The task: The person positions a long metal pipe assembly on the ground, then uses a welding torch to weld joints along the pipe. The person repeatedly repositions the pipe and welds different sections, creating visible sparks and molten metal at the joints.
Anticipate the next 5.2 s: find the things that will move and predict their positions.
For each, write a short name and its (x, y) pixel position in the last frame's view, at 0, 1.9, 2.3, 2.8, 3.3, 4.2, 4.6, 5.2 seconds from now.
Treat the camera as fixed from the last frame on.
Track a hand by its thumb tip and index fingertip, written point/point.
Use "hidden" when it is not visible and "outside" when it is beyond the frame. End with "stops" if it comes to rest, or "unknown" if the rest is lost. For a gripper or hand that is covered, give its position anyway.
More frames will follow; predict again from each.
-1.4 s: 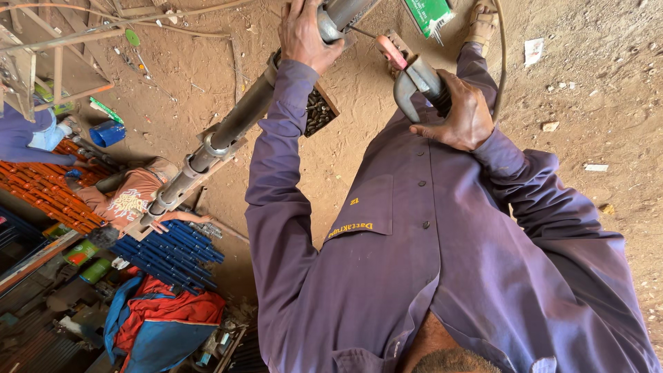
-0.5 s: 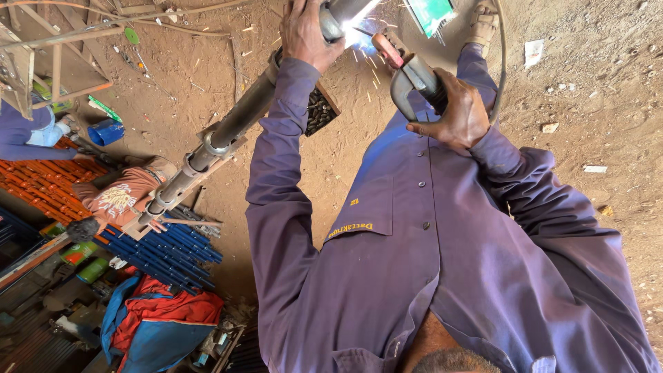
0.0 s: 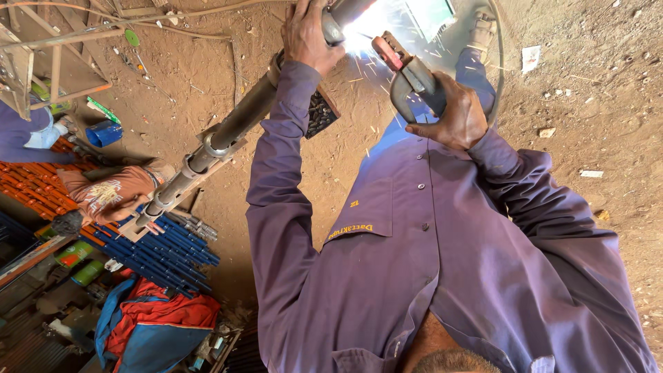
welding electrode holder: (416, 79) outside outside outside outside outside outside outside
small grey metal piece: (331, 29) (348, 27) (421, 123) (520, 130) (513, 127) (513, 119) (508, 114) (506, 109)
left hand: (340, 39)/outside (358, 37)/outside (421, 103)/(390, 111) (531, 100)/(500, 113) (523, 99)/(496, 111) (523, 91)/(495, 104) (519, 86)/(491, 98) (515, 79)/(488, 93)
right hand: (409, 131)/(433, 73) outside outside outside outside outside outside outside

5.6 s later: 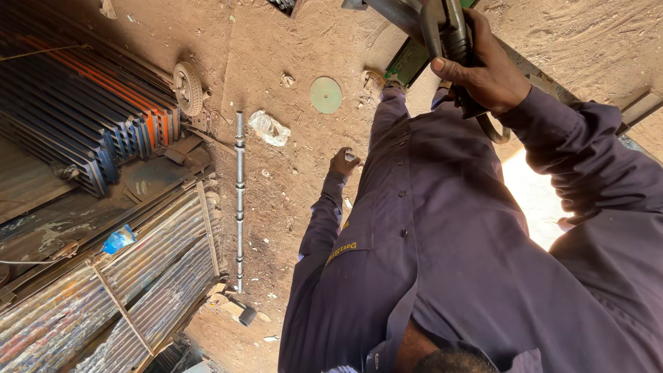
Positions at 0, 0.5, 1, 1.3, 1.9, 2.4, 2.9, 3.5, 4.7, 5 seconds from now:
welding electrode holder: (449, 35) (444, 30) (446, 27) (451, 22) (452, 17) (451, 21) (451, 25) (439, 47) (410, 65) (408, 63)
small grey metal piece: (350, 156) (346, 160) (345, 160) (347, 161) (343, 158) (345, 162) (348, 162) (339, 144) (336, 154) (335, 153)
left hand: (368, 152)/(356, 138) (365, 154)/(352, 140) (365, 154)/(353, 140) (363, 156)/(352, 142) (363, 153)/(350, 139) (367, 156)/(353, 142) (368, 157)/(355, 143) (360, 139)/(349, 124) (356, 150)/(345, 134) (356, 150)/(344, 134)
right hand: (433, 67)/(457, 10) (432, 66)/(456, 8) (433, 65)/(458, 3) (437, 60)/outside (437, 58)/outside (437, 62)/outside (436, 63)/outside (411, 95)/(474, 24) (390, 105)/(431, 52) (389, 102)/(430, 46)

